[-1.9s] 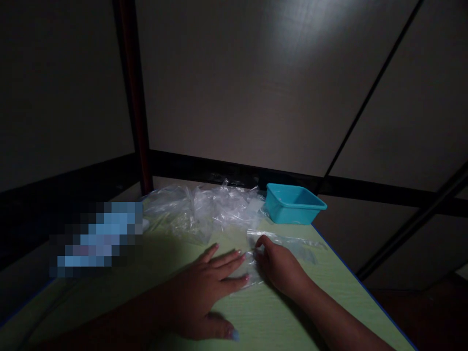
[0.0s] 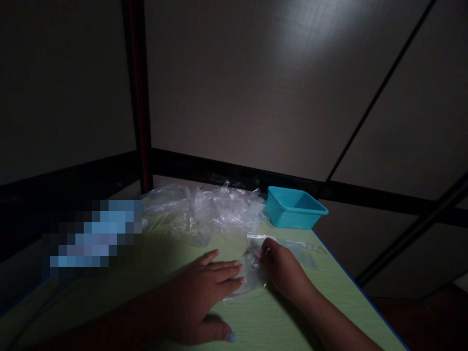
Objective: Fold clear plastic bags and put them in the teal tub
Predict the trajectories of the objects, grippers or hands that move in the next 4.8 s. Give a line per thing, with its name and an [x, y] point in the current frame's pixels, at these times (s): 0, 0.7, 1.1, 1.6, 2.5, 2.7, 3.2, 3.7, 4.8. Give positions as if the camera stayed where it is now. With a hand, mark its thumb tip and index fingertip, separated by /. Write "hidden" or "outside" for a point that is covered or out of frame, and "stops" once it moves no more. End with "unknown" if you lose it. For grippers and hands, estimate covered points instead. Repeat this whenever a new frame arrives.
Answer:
small folded clear plastic bag: [249, 274] [240, 274] [237, 273] [233, 277] [236, 275] [233, 276] [231, 279] [231, 282] [230, 283]
left hand: [230, 344]/[251, 283] [234, 345]/[256, 286] [235, 346]/[256, 292] [235, 343]/[256, 289] [230, 318]/[247, 288] [223, 290]/[231, 285] [221, 297]/[227, 290] [221, 280]/[221, 283] [226, 281]/[230, 288]
right hand: [260, 254]/[264, 259] [249, 268]/[244, 261] [239, 303]/[239, 243] [236, 310]/[229, 254] [244, 285]/[230, 253] unknown

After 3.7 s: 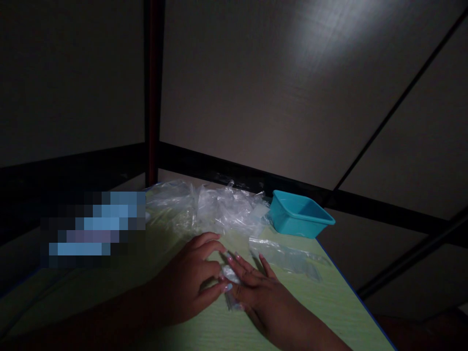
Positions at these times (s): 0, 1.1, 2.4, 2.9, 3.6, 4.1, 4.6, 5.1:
left hand: [222, 284]/[222, 287] [227, 286]/[231, 293] [224, 332]/[246, 299] outside/[247, 299] outside/[236, 310] [212, 346]/[239, 309] unknown
right hand: [243, 302]/[220, 279] [237, 348]/[220, 290] [234, 315]/[228, 264] [233, 320]/[241, 248] [243, 345]/[236, 280] outside/[249, 295] unknown

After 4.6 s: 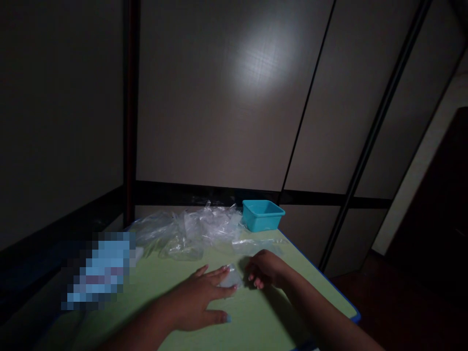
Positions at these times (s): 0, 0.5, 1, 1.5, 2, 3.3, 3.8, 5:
small folded clear plastic bag: [230, 277] [229, 278] [224, 284] [220, 289] [224, 282] [237, 247] [267, 202] [270, 192]

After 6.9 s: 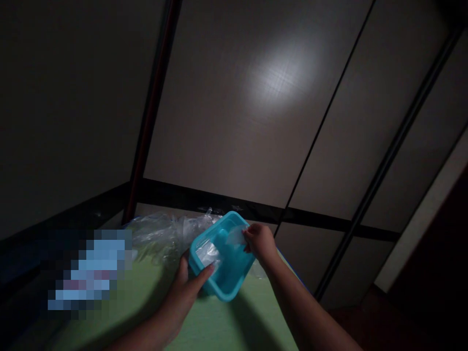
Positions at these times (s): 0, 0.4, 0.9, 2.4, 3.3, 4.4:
small folded clear plastic bag: [237, 237] [225, 228] [229, 232] hidden [238, 268] [253, 290]
teal plastic tub: [223, 255] [218, 254] [219, 254] [221, 256] [236, 274] [258, 290]
left hand: [213, 260]/[199, 248] [212, 257]/[199, 248] [211, 256]/[199, 249] [211, 254]/[200, 248] [208, 258]/[208, 256] [212, 265]/[216, 265]
right hand: [243, 232]/[244, 237] [226, 226]/[229, 226] [239, 229]/[240, 229] unknown

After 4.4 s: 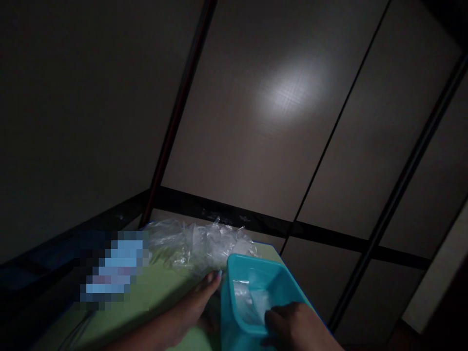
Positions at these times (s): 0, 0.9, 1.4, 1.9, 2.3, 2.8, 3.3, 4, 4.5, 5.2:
teal plastic tub: [262, 302] [274, 246] stops
large crinkled clear plastic bag: hidden hidden [240, 241] [236, 240] [242, 208] [226, 268] [219, 305] [217, 300] [213, 306] [217, 306]
left hand: [218, 272]/[222, 273] [215, 297]/[219, 286] [214, 305]/[220, 289] [213, 311]/[220, 287] [212, 310]/[220, 287] [211, 264]/[206, 248] [213, 264]/[209, 266] [221, 265]/[213, 252] [219, 274]/[211, 260] [208, 255]/[202, 263]
right hand: [268, 335]/[268, 335] [277, 251]/[277, 249] [259, 239]/[258, 237] [245, 234]/[246, 232] [258, 203]/[257, 203] [234, 259]/[238, 263] [233, 273]/[231, 282] [234, 264]/[234, 270] [237, 268]/[235, 271] [242, 261]/[242, 266]

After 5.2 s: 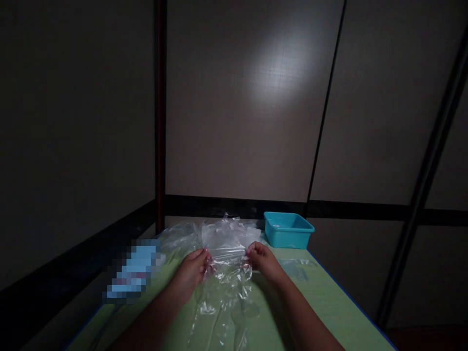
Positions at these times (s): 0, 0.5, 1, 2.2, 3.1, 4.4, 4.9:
large crinkled clear plastic bag: [225, 295] [239, 289] [227, 295] [226, 323] [231, 327] [220, 318] [219, 323]
left hand: [211, 249]/[209, 257] [224, 265]/[224, 264] [210, 252]/[208, 258] [220, 265]/[213, 275] outside/[243, 295] [209, 272]/[210, 269] [216, 264]/[213, 266]
right hand: [246, 250]/[250, 255] [250, 245]/[252, 249] [241, 255]/[243, 260] [242, 262]/[242, 269] [244, 261]/[243, 272] [244, 274]/[245, 278] [246, 284]/[243, 286]

